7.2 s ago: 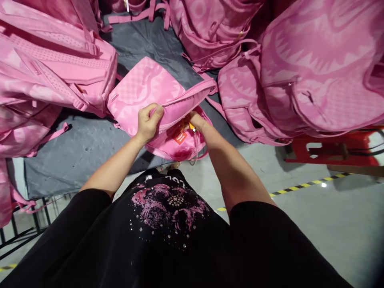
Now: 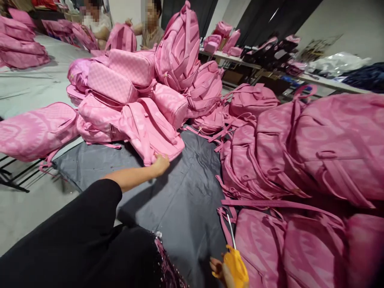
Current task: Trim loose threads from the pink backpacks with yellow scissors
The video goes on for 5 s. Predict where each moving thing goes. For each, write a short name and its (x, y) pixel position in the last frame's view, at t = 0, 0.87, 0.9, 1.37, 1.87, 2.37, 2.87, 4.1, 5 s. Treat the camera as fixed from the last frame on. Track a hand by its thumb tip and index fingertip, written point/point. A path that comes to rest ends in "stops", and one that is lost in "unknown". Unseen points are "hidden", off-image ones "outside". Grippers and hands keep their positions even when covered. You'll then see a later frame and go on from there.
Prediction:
yellow air blow gun with metal nozzle: hidden (221, 211) (224, 211) (177, 233) (201, 189) (192, 182) (221, 196) hidden (169, 256)
pink shark-print backpack: (150, 132) (175, 184) (173, 184) (171, 193) (173, 194) (170, 193) (169, 192) (172, 196) (173, 192)
left hand: (170, 170)/(170, 160) (154, 191)/(152, 172) (153, 191)/(151, 174) (152, 202)/(156, 187) (143, 186)/(153, 195) (143, 186)/(153, 195) (158, 194)/(152, 181) (174, 230)/(174, 216) (144, 184)/(149, 191)

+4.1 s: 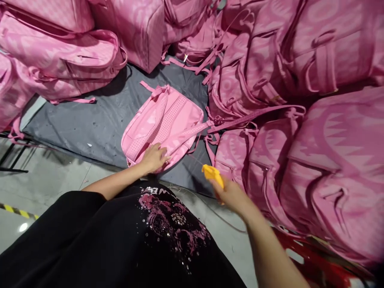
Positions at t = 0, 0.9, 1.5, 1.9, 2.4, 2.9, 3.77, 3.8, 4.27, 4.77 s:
yellow air blow gun with metal nozzle: hidden (168, 175) (172, 179) (175, 180) (156, 189) (153, 186) (159, 183) (160, 183) (163, 182) (169, 184)
pink shark-print backpack: (162, 130) (162, 127) (163, 124) (165, 120) (164, 122) (166, 122) (166, 123) (166, 123) (167, 124) (171, 121)
left hand: (167, 155)/(166, 146) (132, 128)/(139, 133) (131, 124)/(145, 131) (135, 122)/(149, 129) (142, 129)/(146, 134) (138, 159)/(139, 159) (131, 161)/(136, 156) (132, 162)/(137, 157) (136, 169)/(143, 161) (146, 167)/(151, 159)

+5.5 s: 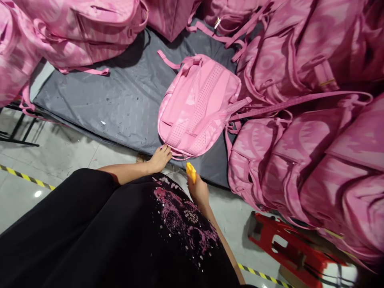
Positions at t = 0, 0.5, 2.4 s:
pink shark-print backpack: (199, 107) (202, 104) (183, 109)
left hand: (167, 159)/(171, 154) (176, 162)/(178, 153) (178, 160)/(183, 157)

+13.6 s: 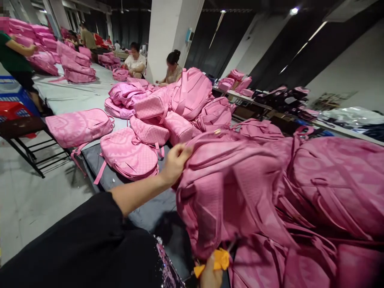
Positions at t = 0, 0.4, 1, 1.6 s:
yellow air blow gun with metal nozzle: hidden (234, 238) (188, 216) (207, 207)
pink shark-print backpack: (228, 192) (183, 206) (178, 202) (182, 201)

